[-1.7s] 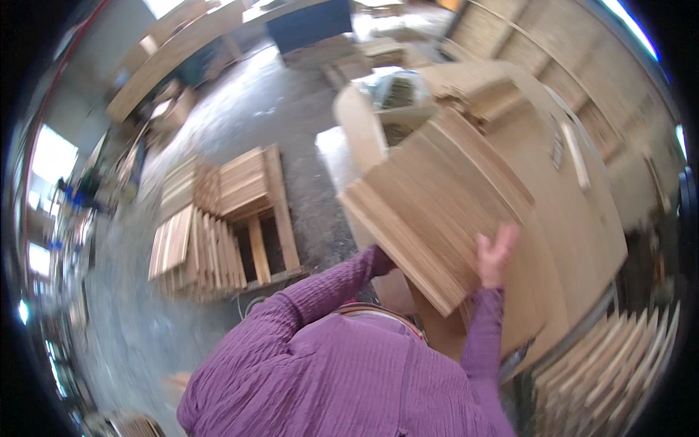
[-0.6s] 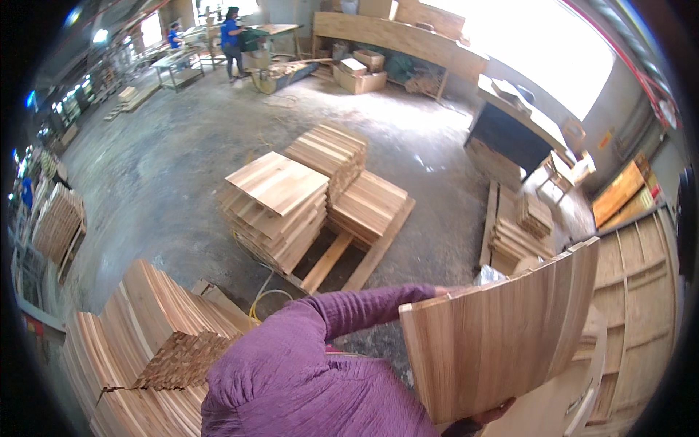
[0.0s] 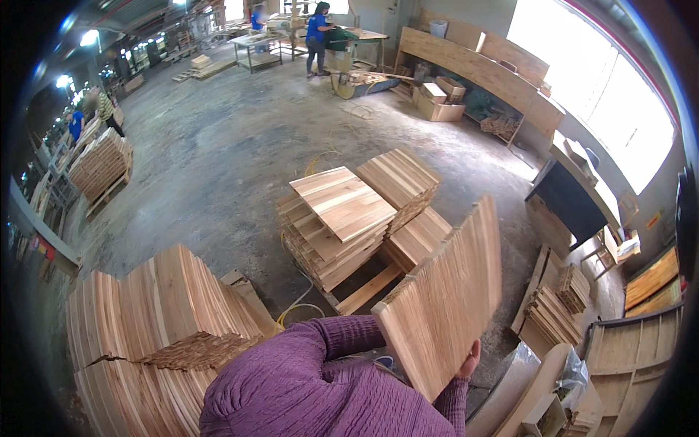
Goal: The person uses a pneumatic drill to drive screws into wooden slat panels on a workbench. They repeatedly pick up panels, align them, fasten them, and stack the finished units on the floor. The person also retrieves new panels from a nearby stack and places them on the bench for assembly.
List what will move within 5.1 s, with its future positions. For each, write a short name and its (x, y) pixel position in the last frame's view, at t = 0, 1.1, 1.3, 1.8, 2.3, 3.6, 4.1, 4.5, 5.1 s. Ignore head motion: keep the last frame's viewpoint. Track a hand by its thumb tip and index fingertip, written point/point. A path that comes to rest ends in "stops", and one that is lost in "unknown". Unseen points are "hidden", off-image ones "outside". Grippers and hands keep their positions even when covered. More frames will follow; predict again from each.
wooden panel with attached batten: (448, 300) (336, 196) (335, 196) (337, 206) (332, 211) stops
left hand: (441, 306)/(448, 313) (333, 195)/(325, 202) (332, 191)/(324, 197) (334, 199)/(325, 206) (334, 200)/(328, 209) (336, 211)/(331, 218) (345, 272)/(338, 273) (372, 321)/(366, 320) (366, 347)/(360, 343)
right hand: (481, 343)/(468, 330) (437, 375)/(437, 370) (422, 380)/(422, 376) (406, 366)/(407, 365) (401, 368)/(401, 367) (395, 362)/(396, 359) (415, 376)/(415, 373) (422, 413)/(421, 411) (443, 396)/(442, 392)

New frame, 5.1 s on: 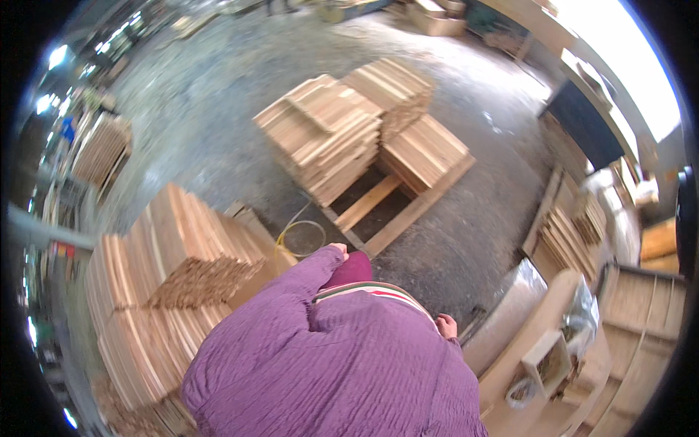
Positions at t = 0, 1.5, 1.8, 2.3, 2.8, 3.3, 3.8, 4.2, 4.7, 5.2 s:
plain striped wooden panel: (427, 149) (427, 149) (427, 149) (427, 149) (427, 149) (427, 152) (426, 163) (425, 160) (449, 170) (457, 173)
left hand: (351, 256)/(346, 253) (391, 166)/(385, 168) (381, 194)/(376, 199) (434, 168)/(432, 173) (422, 175)/(416, 185) (416, 177)/(406, 189) (405, 184)/(397, 195) (401, 174)/(394, 183) (422, 176)/(421, 196) (434, 182)/(435, 202)
right hand: (437, 316)/(437, 311) (487, 198)/(484, 201) (485, 171)/(481, 173) (482, 147)/(480, 149) (462, 146)/(465, 147) (455, 144)/(457, 150) (462, 169)/(463, 177) (458, 157)/(457, 170) (473, 161)/(473, 172) (473, 155)/(477, 165)

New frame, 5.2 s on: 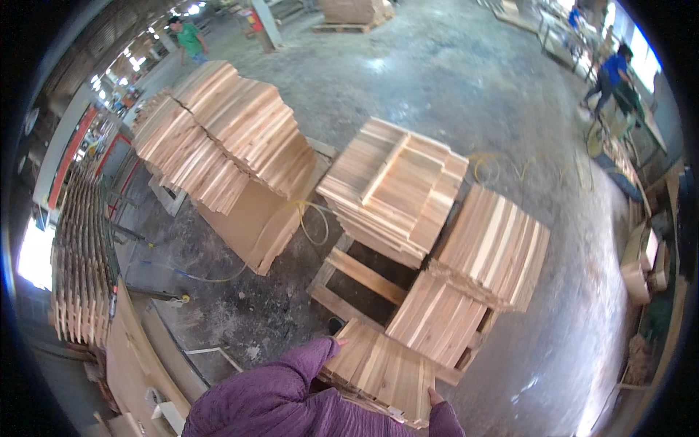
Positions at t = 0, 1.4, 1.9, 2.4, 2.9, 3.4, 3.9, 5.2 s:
plain striped wooden panel: (382, 369) (186, 218) (208, 127) (219, 113) (218, 121) (211, 147) (103, 232) (112, 365)
left hand: (356, 341)/(342, 347) (161, 257)/(169, 261) (178, 151)/(180, 157) (198, 149)/(190, 147) (192, 166)/(190, 167) (184, 184)/(188, 195) (127, 293)/(131, 298) (140, 396)/(143, 398)
right hand: (429, 386)/(422, 394) (227, 186)/(229, 196) (243, 105)/(246, 113) (256, 102)/(265, 104) (258, 110)/(268, 104) (252, 132)/(257, 138) (123, 196)/(124, 192) (108, 325)/(110, 328)

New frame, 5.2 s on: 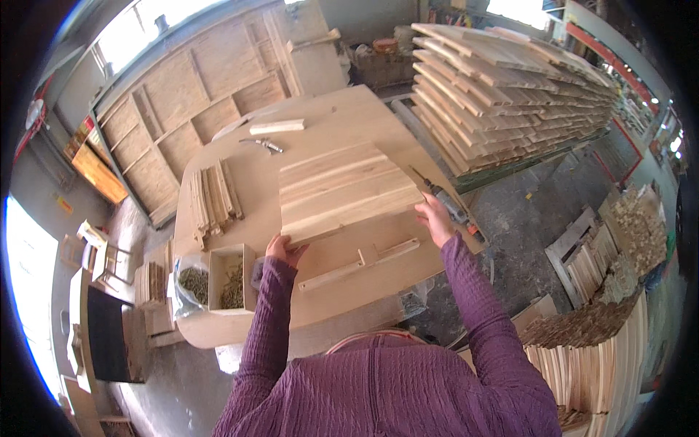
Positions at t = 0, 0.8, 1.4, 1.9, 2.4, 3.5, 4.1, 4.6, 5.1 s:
plain striped wooden panel: (344, 191) (352, 208) stops
narrow predrilled wooden slat: hidden hidden hidden hidden hidden (207, 220) (321, 206) (355, 192) (352, 196)
left hand: (287, 235)/(290, 226) (306, 262)/(304, 258) (310, 265)/(306, 258) (312, 267)/(308, 256) (244, 205)/(244, 204) (212, 214)/(219, 217) (324, 212)/(316, 195) (364, 209)/(355, 190) (363, 210)/(354, 191)
right hand: (419, 206)/(420, 194) (432, 239)/(430, 226) (433, 238)/(432, 223) (433, 236)/(433, 221) (437, 239)/(437, 224) (436, 238)/(438, 227) (494, 240)/(473, 231) (491, 241)/(475, 234) (499, 236)/(484, 234)

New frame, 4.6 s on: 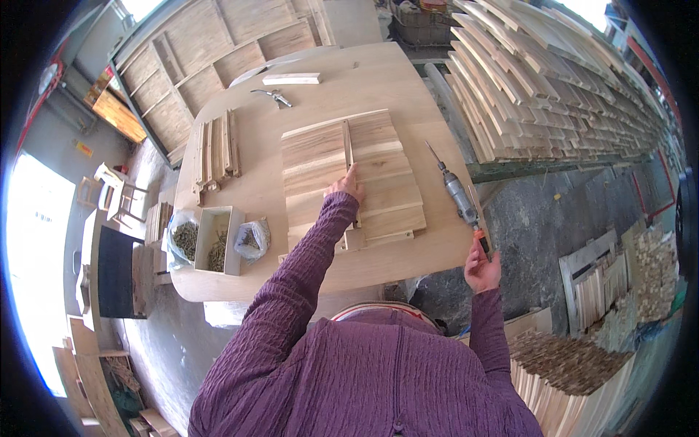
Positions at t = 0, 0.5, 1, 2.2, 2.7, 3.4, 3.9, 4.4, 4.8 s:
gray pneumatic screwdriver: (459, 198) (459, 205) (505, 210) (485, 194) (482, 195) (487, 192) (470, 207) (469, 222) (464, 243)
small bunch of brass screws: hidden hidden hidden hidden (215, 230) (218, 226) (221, 223) (278, 237) (288, 240)
left hand: (359, 185)/(354, 162) (358, 186)/(353, 164) (360, 186)/(350, 162) (230, 242)/(230, 235) (211, 228)/(210, 222) (236, 222)/(230, 220) (216, 213)/(215, 204) (275, 226)/(280, 227) (286, 232)/(288, 231)
right hand: (494, 248)/(478, 237) (503, 246)/(488, 240) (593, 191)/(579, 221) (501, 160)/(499, 161) (497, 163)/(495, 161) (475, 183)/(479, 176) (474, 209)/(467, 187) (513, 243)/(447, 212) (509, 253)/(441, 241)

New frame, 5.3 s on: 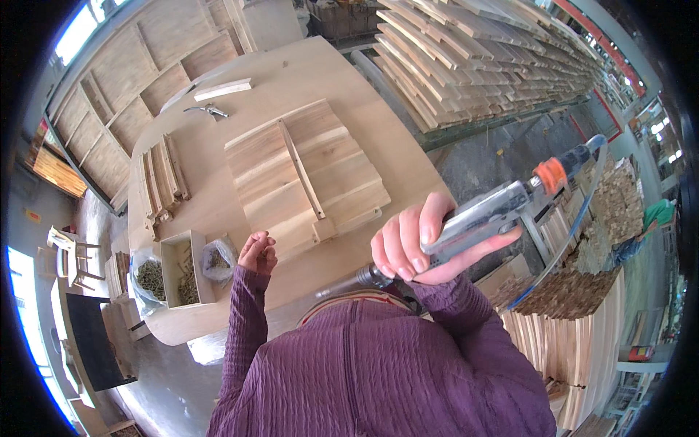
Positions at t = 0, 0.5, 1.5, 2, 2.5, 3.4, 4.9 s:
gray pneumatic screwdriver: (470, 226) (451, 244) (426, 226) (423, 192) (404, 176) (392, 179) (375, 193)
small bunch of brass screws: (266, 243) (306, 237) (322, 219) (220, 263) (218, 266) (312, 211) (313, 219)
left hand: (261, 237)/(264, 235) (298, 238)/(305, 235) (311, 213)/(324, 213) (228, 254)/(225, 254) (222, 258)/(220, 258) (302, 215)/(300, 219) (309, 220)/(311, 215)
right hand: (519, 231)/(439, 236) (497, 278)/(417, 221) (474, 272)/(388, 199) (477, 231)/(400, 157) (463, 203)/(378, 145) (450, 213)/(363, 155) (425, 224)/(343, 174)

